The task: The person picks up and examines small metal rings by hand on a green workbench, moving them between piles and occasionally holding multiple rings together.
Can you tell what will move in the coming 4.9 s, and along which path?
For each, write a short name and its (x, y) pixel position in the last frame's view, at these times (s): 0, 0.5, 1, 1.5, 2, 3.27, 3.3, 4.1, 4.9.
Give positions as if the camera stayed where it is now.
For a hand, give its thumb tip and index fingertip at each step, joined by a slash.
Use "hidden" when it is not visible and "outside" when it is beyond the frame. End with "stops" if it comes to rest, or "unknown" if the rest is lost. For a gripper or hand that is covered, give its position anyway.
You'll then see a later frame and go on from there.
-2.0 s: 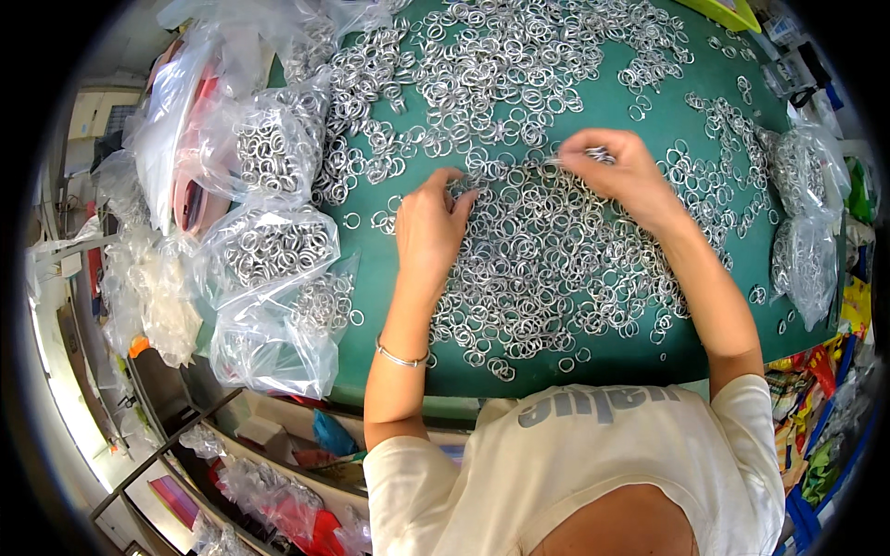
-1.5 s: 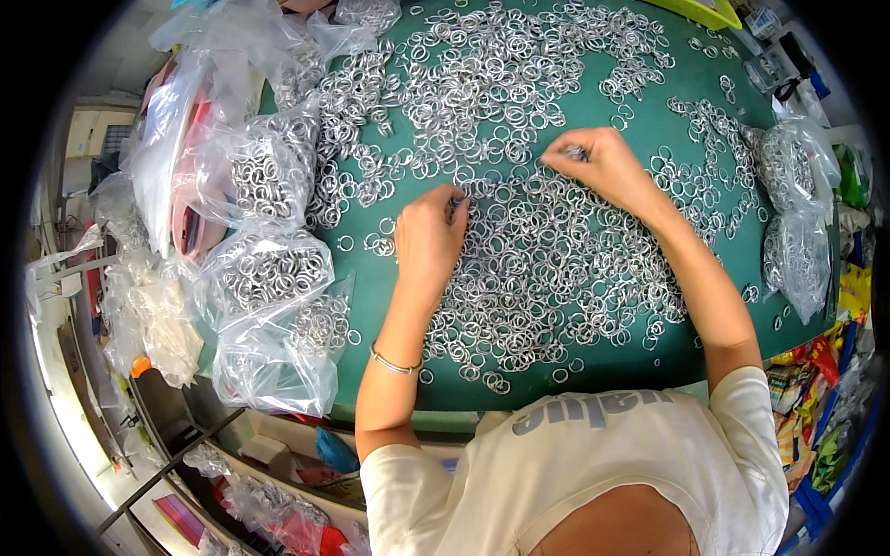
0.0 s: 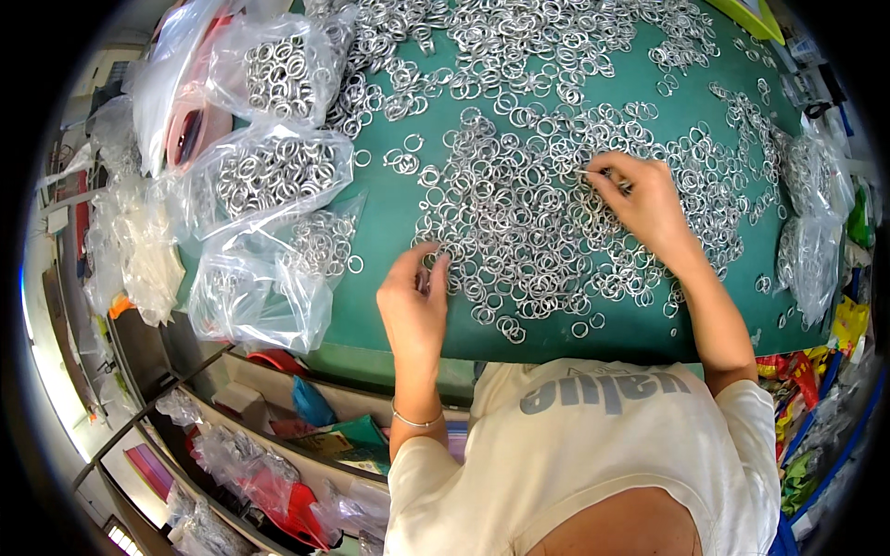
small bunch of silver rings: (423, 279) (516, 332) (501, 340) (484, 292) (442, 343) (495, 349) (500, 347) (520, 312) (616, 272)
handful of silver rings: (622, 183) (579, 290) (622, 285) (645, 284) (611, 302) (678, 275) (675, 280) hidden (758, 289)
left hand: (440, 261)/(433, 251) (486, 276)/(547, 289) (485, 291)/(528, 291) (503, 281)/(488, 264) (384, 319)/(428, 288) (520, 326)/(520, 306) (526, 320)/(524, 301) (550, 289)/(552, 275) (635, 247)/(646, 238)
right hand: (591, 178)/(590, 171) (546, 291)/(539, 282) (591, 247)/(573, 261) (633, 228)/(631, 257) (578, 296)/(578, 276) (661, 258)/(664, 250) (655, 261)/(658, 253) (593, 278)/(594, 271) (743, 269)/(745, 261)

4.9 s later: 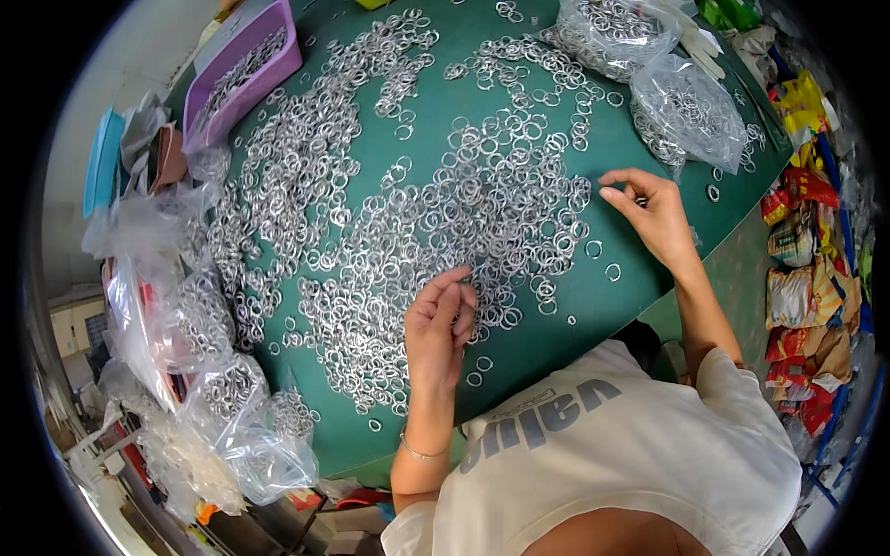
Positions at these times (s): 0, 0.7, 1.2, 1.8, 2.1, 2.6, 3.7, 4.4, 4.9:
small bunch of silver rings: (456, 322) hidden hidden hidden hidden hidden hidden hidden (497, 221)
handful of silver rings: (640, 200) (643, 219) (616, 271) (619, 236) (619, 219) (620, 186) hidden (595, 191) (581, 222)
left hand: (459, 290)/(467, 272) (537, 276)/(531, 257) (530, 282)/(526, 265) (481, 279)/(472, 257) (500, 264)/(494, 242) (512, 227)/(502, 206) (480, 188)/(472, 184) (535, 195)/(537, 191) (527, 186)/(532, 185)
right hand: (605, 199)/(605, 188) (614, 214)/(621, 207) (594, 261)/(594, 244) (582, 229)/(573, 209) (573, 222)/(564, 204) (601, 147)/(602, 165) (546, 179)/(532, 171) (559, 161)/(559, 183) (544, 197)/(551, 221)

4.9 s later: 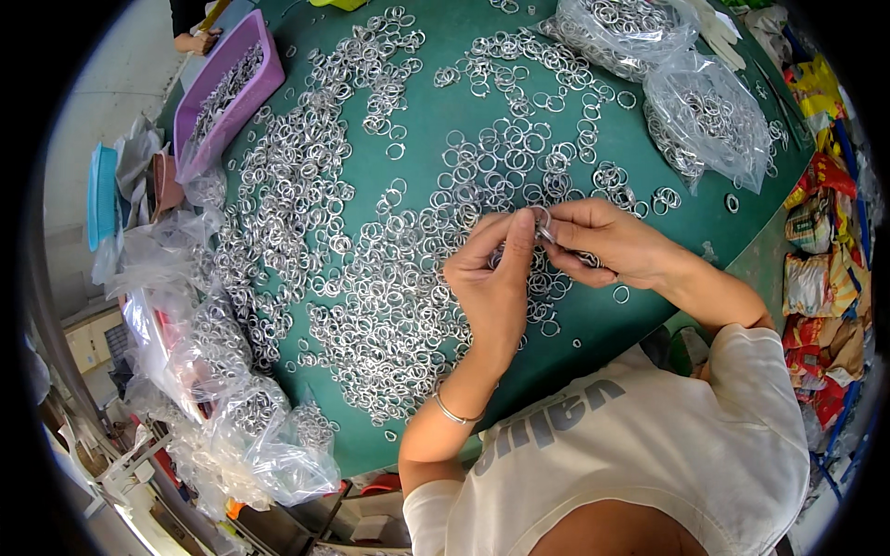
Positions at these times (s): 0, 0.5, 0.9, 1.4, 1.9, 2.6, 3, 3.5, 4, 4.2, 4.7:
small bunch of silver rings: (496, 257) (492, 255) (505, 270) hidden hidden hidden hidden hidden (446, 257) (453, 272) (451, 291)
handful of silver rings: (585, 257) (583, 246) (595, 242) (616, 229) (637, 216) (557, 146) (544, 154) (571, 180) (568, 172) (590, 165) (625, 10)
left hand: (528, 218)/(534, 214) (519, 214)/(535, 217) (542, 237)/(545, 232) (529, 249)/(536, 249) (487, 245)/(500, 241) (447, 241)/(430, 226) (453, 239)/(437, 219) (469, 197)/(456, 191) (431, 213)/(456, 198) (435, 232)/(460, 215) (440, 252)/(454, 233)
right hand: (546, 230)/(554, 255) (547, 242)/(546, 232) (559, 238)/(566, 245) (571, 257)/(578, 251) (607, 163)/(600, 195) (551, 162)/(546, 149) (511, 170)/(517, 165) (535, 165)/(551, 179) (542, 155)/(531, 165) (574, 122)/(554, 136) (611, 19)/(615, 7)

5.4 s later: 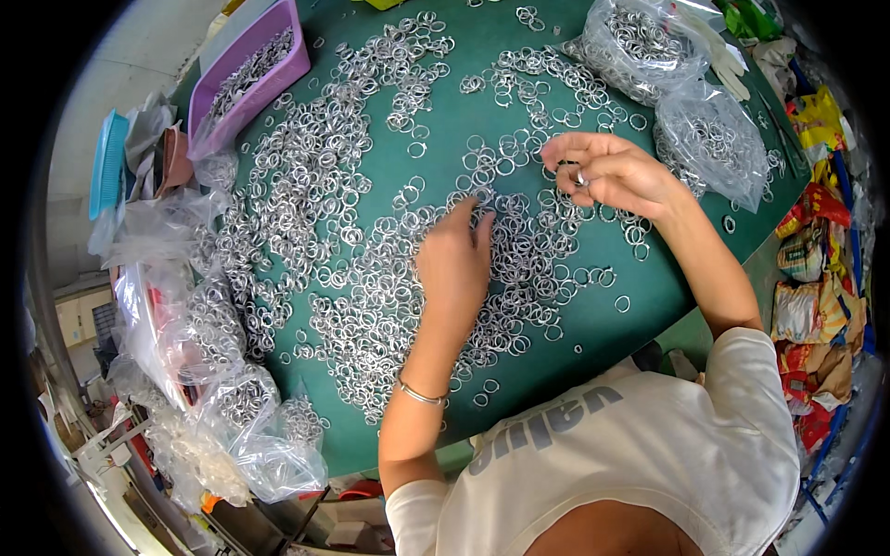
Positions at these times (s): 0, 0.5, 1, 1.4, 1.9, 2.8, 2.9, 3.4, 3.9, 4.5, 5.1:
small bunch of silver rings: (457, 256) (455, 232) (474, 236) (491, 239) (513, 244) hidden hidden hidden (545, 306) hidden hidden
handful of silver rings: (576, 175) (584, 163) (563, 211) (560, 219) (580, 218) hidden hidden hidden (595, 304) (576, 205) (553, 183)
left hand: (489, 216)/(475, 203) (483, 213)/(486, 212) (546, 235)/(523, 212) (564, 232)/(543, 221) (554, 233)/(547, 228) (549, 261)/(553, 257) (569, 271)/(578, 268) (576, 280)/(571, 284) (568, 279)/(571, 299) (483, 225)/(472, 204) (462, 222)/(449, 207)
right hand: (573, 165)/(550, 164) (557, 174)/(553, 171) (558, 195)/(548, 196) (564, 201)/(559, 213) (580, 197)/(570, 204) (566, 245)/(559, 245) (583, 259)/(575, 268) (618, 299)/(606, 308) (603, 314)/(610, 309) (545, 215)/(536, 203) (491, 201)/(485, 188)

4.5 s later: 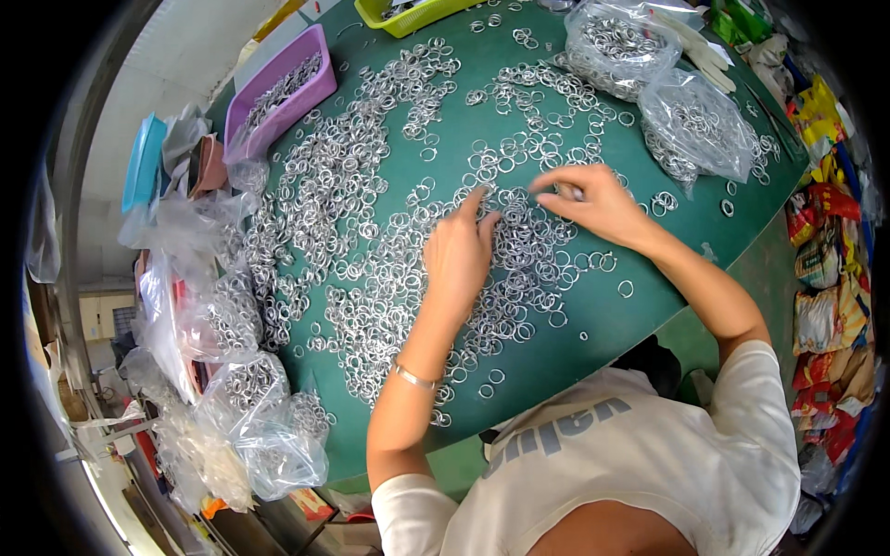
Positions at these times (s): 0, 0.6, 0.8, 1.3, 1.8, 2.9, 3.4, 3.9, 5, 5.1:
handful of silver rings: (573, 192) (552, 175) (545, 169) (528, 156) (567, 187) hidden hidden (536, 224) (561, 224) (562, 212)
left hand: (491, 217)/(480, 199) (472, 217)/(460, 204) (483, 216)/(473, 198) (493, 215)/(488, 193) (546, 205)/(528, 185) (555, 223)/(545, 239) (530, 228)/(531, 231) (512, 214)/(534, 238) (485, 249)/(494, 269) (482, 252)/(488, 273)
right hand: (545, 202)/(537, 193) (498, 197)/(493, 186) (500, 193)/(496, 180) (530, 147)/(528, 159) (542, 152)/(539, 169) (553, 211)/(572, 229) (557, 233)/(572, 251) (544, 233)/(553, 230) (534, 205)/(543, 219) (537, 191)/(546, 208)

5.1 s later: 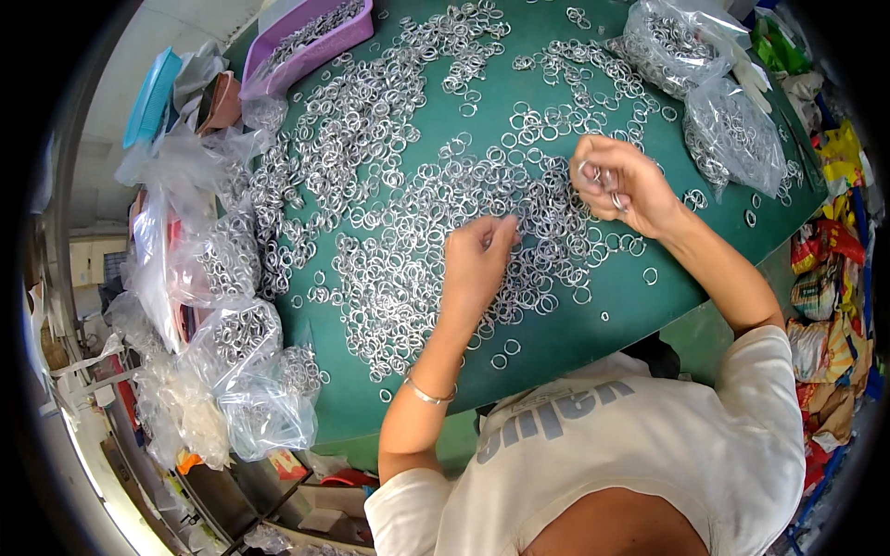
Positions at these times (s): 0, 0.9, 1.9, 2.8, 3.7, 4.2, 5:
handful of silver rings: (608, 188) hidden (550, 105) (522, 131) (605, 107) (584, 110) hidden
left hand: (513, 217)/(515, 240) (508, 204)/(502, 189) (473, 173)/(468, 162) (450, 160)/(463, 160) (520, 123)/(521, 103) (448, 143)/(484, 127) (462, 166)/(446, 152)
right hand: (585, 162)/(592, 181) (508, 153)/(499, 140) (551, 83)/(531, 91) (527, 141)/(527, 132) (575, 82)/(569, 92) (551, 113)/(549, 113) (511, 176)/(504, 162)

